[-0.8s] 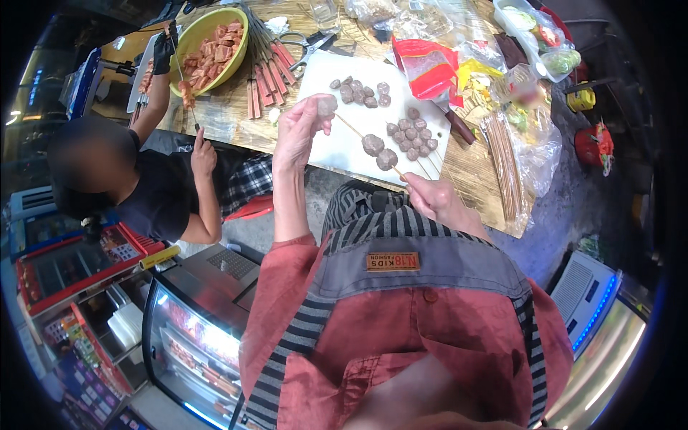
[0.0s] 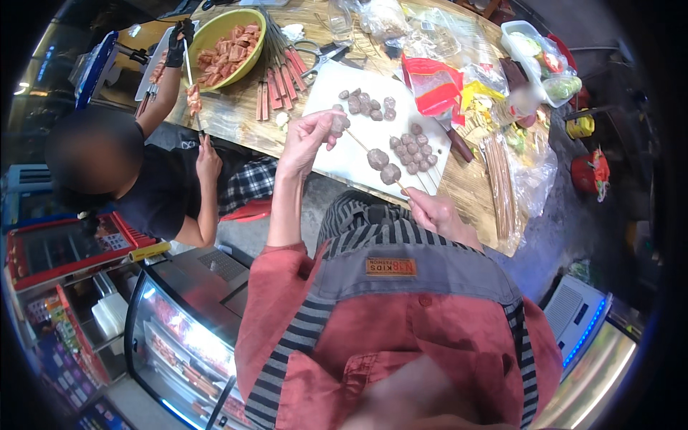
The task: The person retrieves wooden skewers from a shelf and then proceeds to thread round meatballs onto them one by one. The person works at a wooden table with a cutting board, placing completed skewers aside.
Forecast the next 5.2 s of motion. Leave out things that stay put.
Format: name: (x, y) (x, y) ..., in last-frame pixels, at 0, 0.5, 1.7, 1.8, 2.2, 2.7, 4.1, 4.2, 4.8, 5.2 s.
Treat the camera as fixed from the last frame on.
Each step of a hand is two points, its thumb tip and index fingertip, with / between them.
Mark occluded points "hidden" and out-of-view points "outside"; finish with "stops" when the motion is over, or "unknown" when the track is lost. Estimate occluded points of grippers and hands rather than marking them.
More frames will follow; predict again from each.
wooden skewer with meatballs: (377, 159) (376, 151) (374, 157) (374, 156) (403, 142) (412, 156) (384, 160) (385, 158) (381, 164) (377, 169)
round grey-brown meatball: (339, 124) (337, 113) (359, 137) (361, 136) (393, 128) (403, 142) (369, 145) (371, 143) (366, 149) (361, 154)
round grey-brown meatball: (344, 95) (344, 95) (344, 95) (344, 95) (344, 95) (346, 102) (379, 139) (377, 141) (366, 139) (365, 149)
left hand: (330, 114)/(344, 117) (304, 105)/(346, 100) (364, 121)/(373, 135) (369, 125)/(376, 137) (331, 130)/(326, 127) (341, 110)/(341, 103) (335, 117)/(345, 112) (332, 116)/(345, 111) (334, 114)/(350, 116) (332, 120)/(345, 126)
right hand: (412, 207)/(408, 202) (408, 202)/(400, 188) (407, 210)/(397, 191) (407, 208)/(398, 190) (428, 185)/(424, 183) (432, 197)/(430, 199) (414, 203)/(413, 199) (414, 202)/(414, 198) (413, 205)/(411, 203) (412, 210)/(410, 210)

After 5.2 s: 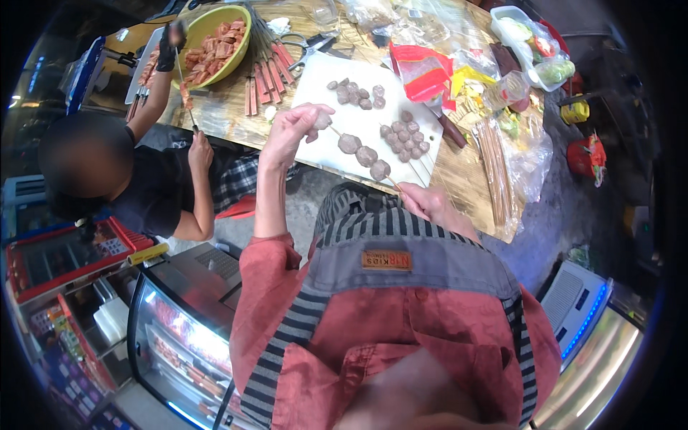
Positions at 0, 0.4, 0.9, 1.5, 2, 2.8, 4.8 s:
wooden skewer with meatballs: (367, 157) (365, 153) (364, 146) (381, 141) (388, 140) (386, 122) (402, 148)
round grey-brown meatball: (349, 143) (347, 139) (345, 132) (361, 125) (368, 124) (375, 105) hidden
round grey-brown meatball: (321, 120) (313, 117) (288, 111) (274, 114) (286, 116) (328, 89) hidden
left hand: (317, 110)/(332, 116) (308, 103)/(332, 107) (311, 93)/(328, 107) (336, 93)/(351, 110) (327, 88)/(363, 98) (392, 104)/(397, 135) (297, 127)/(311, 123)
right hand: (404, 198)/(402, 197) (403, 195)/(396, 191) (403, 190)/(399, 187) (416, 185)/(404, 170) (412, 185)/(403, 172) (410, 178)/(403, 168) (436, 177)/(439, 180)

